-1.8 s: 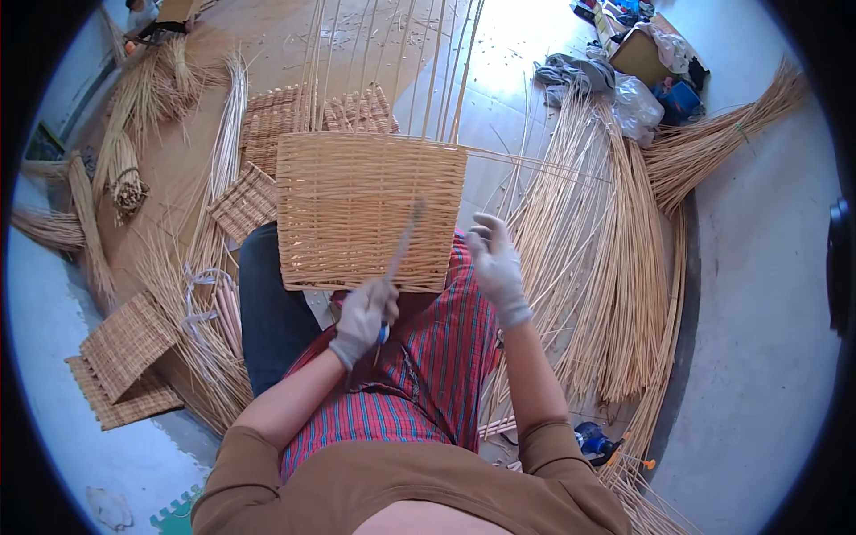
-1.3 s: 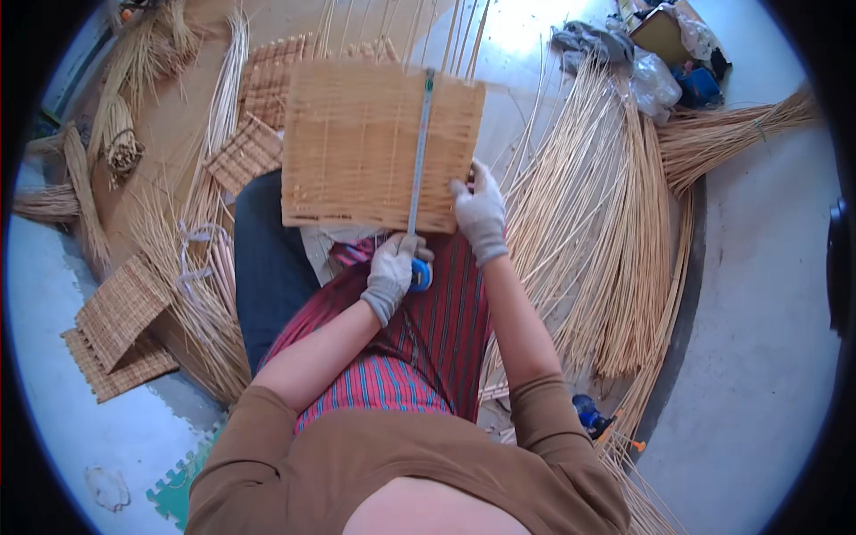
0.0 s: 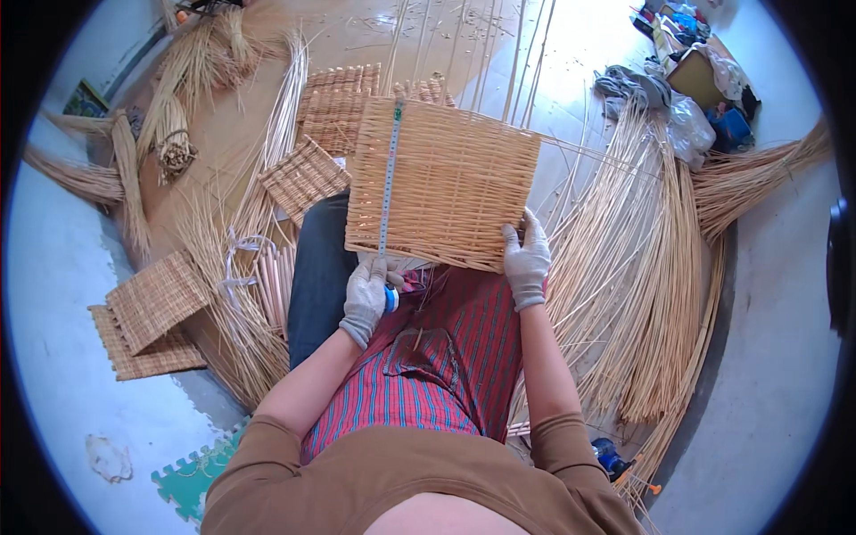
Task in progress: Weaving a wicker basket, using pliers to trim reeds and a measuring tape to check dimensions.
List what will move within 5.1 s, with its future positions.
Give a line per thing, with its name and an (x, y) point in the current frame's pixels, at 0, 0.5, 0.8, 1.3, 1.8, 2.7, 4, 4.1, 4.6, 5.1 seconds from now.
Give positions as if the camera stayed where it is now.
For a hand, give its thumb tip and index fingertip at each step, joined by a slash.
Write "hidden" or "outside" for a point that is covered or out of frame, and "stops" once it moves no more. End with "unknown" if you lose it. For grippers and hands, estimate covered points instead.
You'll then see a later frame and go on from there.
wicker basket: (441, 185) (446, 181) (428, 181) (432, 189) (423, 188) (426, 177) (438, 191) (438, 192) (434, 188) (430, 184)
blue and white measuring tape: (389, 300) (391, 289) (443, 314) (542, 178) (578, 140) (521, 290) (480, 371) stops
left hand: (381, 256)/(391, 265) (381, 254)/(389, 260) (449, 276)/(455, 280) (350, 104)/(352, 87) (353, 98)/(353, 96) (522, 149)/(514, 121) (365, 159)/(351, 132) (365, 170)/(345, 155) (422, 162)/(416, 121) (420, 157)/(411, 143)
right hand: (505, 226)/(522, 207) (513, 222)/(533, 204) (462, 269)/(450, 262) (524, 170)/(532, 181) (547, 121)/(553, 125) (509, 290)/(503, 282) (493, 251)/(523, 229) (484, 255)/(510, 231) (473, 218)/(478, 200) (541, 161)/(560, 138)

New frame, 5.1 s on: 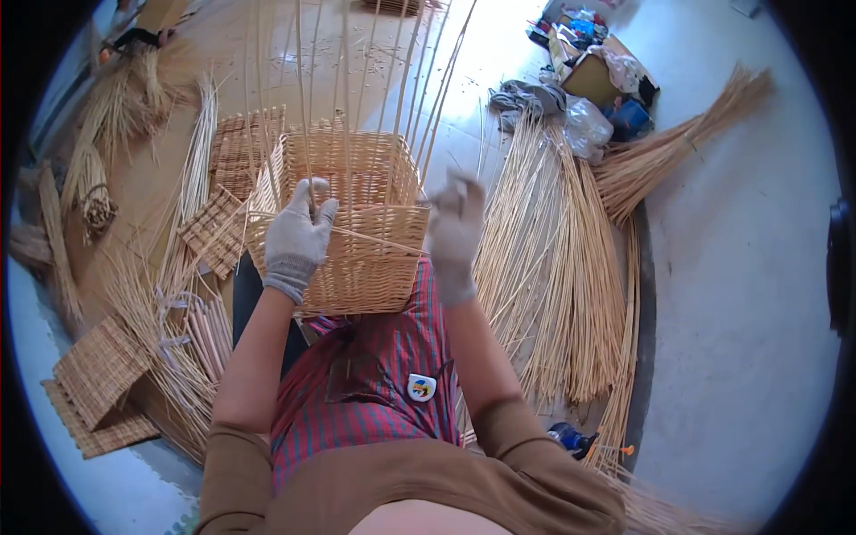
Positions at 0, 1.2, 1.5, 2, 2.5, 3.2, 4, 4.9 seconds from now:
left hand: (330, 201)/(320, 189) (329, 251)/(325, 227) (307, 245)/(295, 207) (312, 247)/(311, 210) (316, 246)/(317, 203) (362, 236)/(376, 193) (281, 223)/(263, 220) (288, 203)/(281, 191)
right hand: (437, 189)/(453, 165) (382, 261)/(387, 249) (353, 236)/(349, 224) (374, 221)/(368, 213) (375, 175)/(368, 163) (410, 154)/(411, 128) (300, 274)/(284, 256) (354, 139)/(366, 112)

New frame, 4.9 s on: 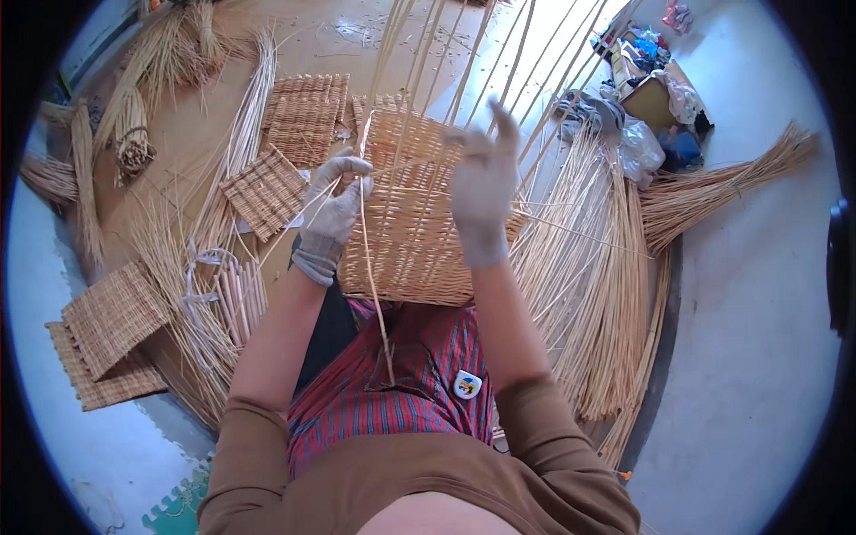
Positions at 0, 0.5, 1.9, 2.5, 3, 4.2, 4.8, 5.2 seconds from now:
wicker basket: (417, 211) (416, 203) (419, 212) (416, 205) (433, 207) (428, 205) (432, 201) (421, 200)
left hand: (369, 181)/(364, 166) (441, 236)/(441, 184) (398, 226)/(405, 179) (451, 233)/(476, 197) (370, 203)/(346, 179) (376, 202)/(347, 196) (365, 197)/(345, 178) (384, 209)/(362, 182)
right hand: (465, 133)/(479, 108) (480, 144)/(486, 103) (465, 132)/(515, 90) (537, 250)/(554, 238) (361, 243)/(384, 236) (487, 220)/(511, 200) (383, 270)/(382, 240) (411, 234)/(409, 217)

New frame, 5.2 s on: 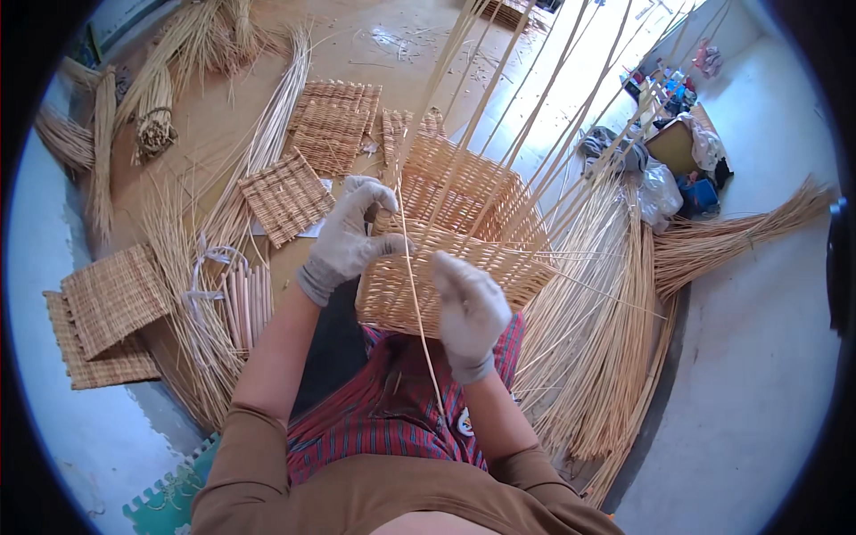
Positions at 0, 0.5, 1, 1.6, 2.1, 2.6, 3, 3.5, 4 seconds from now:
left hand: (413, 243)/(393, 210) (415, 231)/(392, 198) (413, 233)/(386, 197) (395, 223)/(394, 207) (398, 229)/(399, 205) (397, 230)/(398, 211) (386, 215)/(413, 201) (383, 216)/(420, 205) (447, 257)/(482, 221)
right hand: (439, 274)/(440, 257) (366, 287)/(359, 262) (451, 281)/(446, 265) (475, 268)/(469, 249) (416, 264)/(424, 237) (485, 245)/(484, 238) (473, 189)/(516, 137) (523, 208)/(564, 165) (519, 209)/(536, 180)

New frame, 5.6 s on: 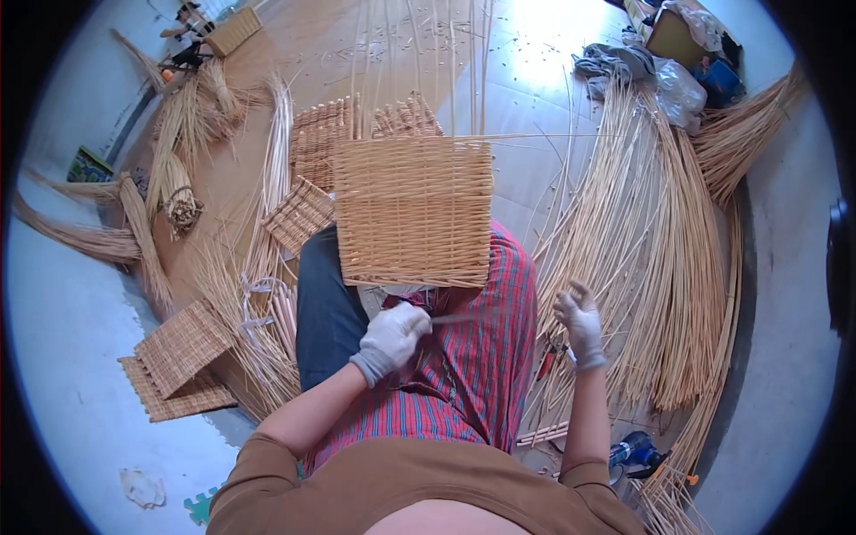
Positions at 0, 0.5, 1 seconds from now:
blue and white measuring tape: (416, 325) (451, 309) (458, 329)
left hand: (428, 322)/(426, 326) (441, 272)/(453, 282) (455, 293)/(457, 299)
right hand: (569, 305)/(573, 292) (551, 365)/(572, 352) (561, 367)/(567, 366)

